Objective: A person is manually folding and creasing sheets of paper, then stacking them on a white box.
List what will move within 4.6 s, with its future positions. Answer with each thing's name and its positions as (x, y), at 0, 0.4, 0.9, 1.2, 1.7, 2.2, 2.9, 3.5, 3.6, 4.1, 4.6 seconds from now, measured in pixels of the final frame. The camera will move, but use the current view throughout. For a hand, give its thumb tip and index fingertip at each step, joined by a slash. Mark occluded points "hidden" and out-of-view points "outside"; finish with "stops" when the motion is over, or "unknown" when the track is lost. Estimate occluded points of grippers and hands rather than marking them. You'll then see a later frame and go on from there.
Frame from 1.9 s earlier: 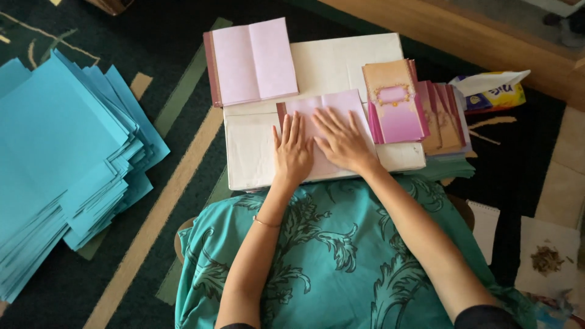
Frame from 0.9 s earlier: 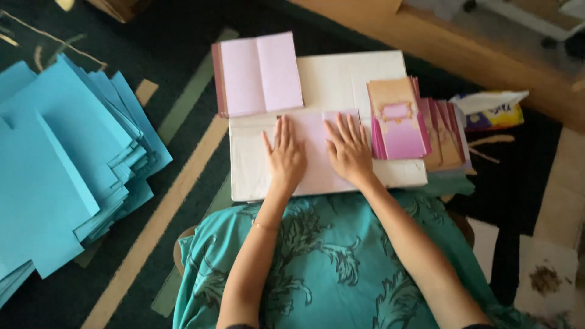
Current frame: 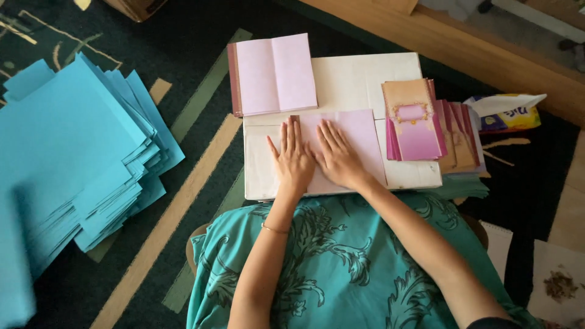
pink folded card with maroon edge: (336, 152) (336, 153) (336, 152) (336, 153) (337, 152) (334, 149) (338, 153) (337, 153) (336, 152) (338, 153) (339, 130)
left hand: (309, 145)/(297, 122) (309, 144)/(297, 123) (310, 144)/(298, 123) (310, 144)/(298, 123) (310, 144)/(299, 122) (309, 143)/(298, 121) (328, 160)/(328, 138) (317, 151)/(301, 129) (328, 166)/(315, 143) (326, 187)/(333, 178) (339, 166)/(347, 165)
right hand: (316, 153)/(317, 127) (321, 144)/(332, 119) (314, 144)/(321, 118) (336, 132)/(360, 108) (341, 125)/(359, 101) (328, 149)/(328, 122) (349, 150)/(350, 128) (351, 150)/(352, 128) (350, 149)/(352, 128) (341, 162)/(349, 135) (353, 162)/(339, 145)

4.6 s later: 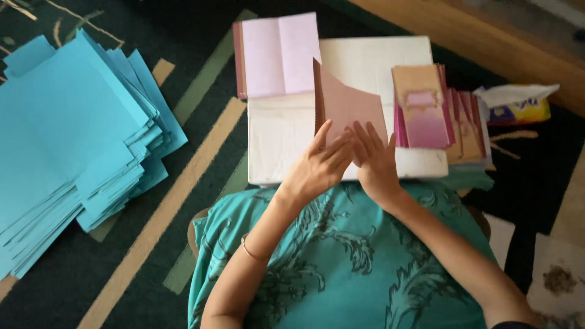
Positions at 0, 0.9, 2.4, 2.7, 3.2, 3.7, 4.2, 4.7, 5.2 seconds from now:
pink folded card with maroon edge: (347, 114) (277, 54) stops
pink folded card with maroon edge: (420, 106) (420, 106) (373, 108) (355, 122) (337, 135) (330, 141) stops
left hand: (346, 151)/(355, 150) (269, 96)/(269, 84) (361, 130)/(351, 113) (326, 104)/(318, 93) (302, 141)/(292, 101) (324, 145)/(319, 121) (326, 146)/(319, 123) (322, 145)/(319, 119) (310, 127)/(306, 104)
right hand: (359, 148)/(346, 131) (277, 103)/(282, 61) (371, 116)/(396, 90) (353, 113)/(346, 97) (327, 141)/(335, 114) (331, 141)/(337, 119) (327, 121)/(342, 96) (336, 144)/(342, 120) (340, 144)/(341, 124)

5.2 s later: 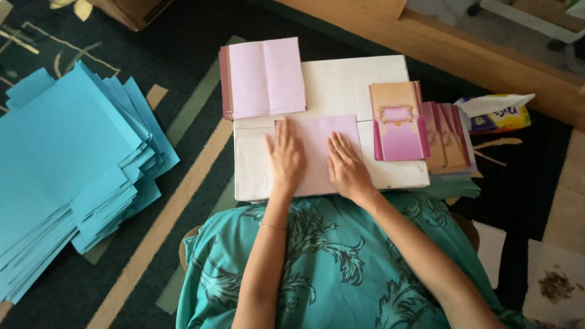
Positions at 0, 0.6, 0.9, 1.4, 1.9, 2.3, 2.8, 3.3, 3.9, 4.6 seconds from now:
left hand: (298, 143)/(293, 122) (316, 153)/(306, 132) (314, 153)/(306, 133) (312, 152)/(305, 131) (318, 157)/(304, 136) (308, 152)/(295, 130) (309, 150)/(294, 130) (308, 151)/(294, 129) (310, 151)/(297, 130) (312, 147)/(299, 125)
right hand: (328, 158)/(327, 139) (321, 155)/(318, 136) (313, 131)/(318, 111) (326, 135)/(340, 113) (323, 157)/(333, 131) (325, 163)/(327, 138) (314, 142)/(317, 116) (322, 136)/(332, 110) (329, 158)/(335, 129) (333, 138)/(342, 114)

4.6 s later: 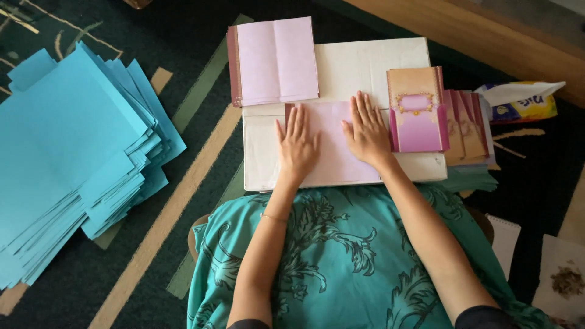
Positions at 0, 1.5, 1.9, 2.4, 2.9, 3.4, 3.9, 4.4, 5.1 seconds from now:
pink folded card with maroon edge: (332, 143) (332, 144) (329, 144) (331, 145) (331, 144) (339, 144) (298, 54) (272, 64) (273, 57)
left hand: (320, 133)/(307, 109) (310, 129)/(296, 107) (309, 130)/(295, 107) (308, 130)/(295, 107) (308, 129)/(295, 107) (317, 124)/(297, 106) (275, 79)/(263, 34) (255, 84)/(238, 63) (332, 123)/(315, 99)
right hand: (343, 124)/(353, 98) (320, 139)/(319, 113) (316, 134)/(330, 106) (317, 166)/(317, 137) (318, 165)/(322, 129) (340, 177)/(325, 150) (320, 97)/(301, 65) (252, 111)/(254, 71) (370, 118)/(399, 92)

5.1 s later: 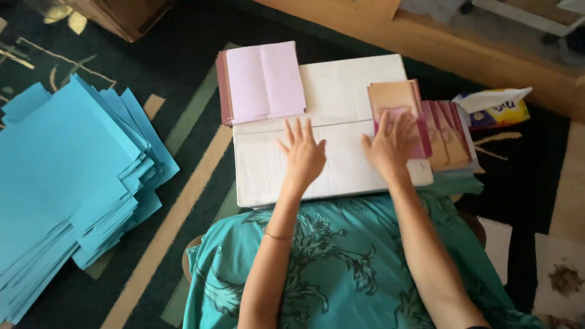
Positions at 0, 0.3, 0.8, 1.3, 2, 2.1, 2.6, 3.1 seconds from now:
pink folded card with maroon edge: (397, 119) (358, 139) (352, 141) (329, 149) (321, 158) stops
left hand: (325, 143)/(308, 121) (341, 173)/(344, 145) (341, 171)/(342, 145) (297, 137)/(277, 117) (287, 153)/(291, 131) (310, 155)/(309, 132) (314, 151)/(301, 130) (304, 147)/(283, 128)
right hand: (361, 136)/(387, 111) (350, 150)/(347, 136) (353, 140)/(372, 117) (307, 161)/(304, 146) (316, 165)/(325, 140) (320, 162)/(324, 139) (320, 151)/(324, 128) (321, 153)/(324, 129)

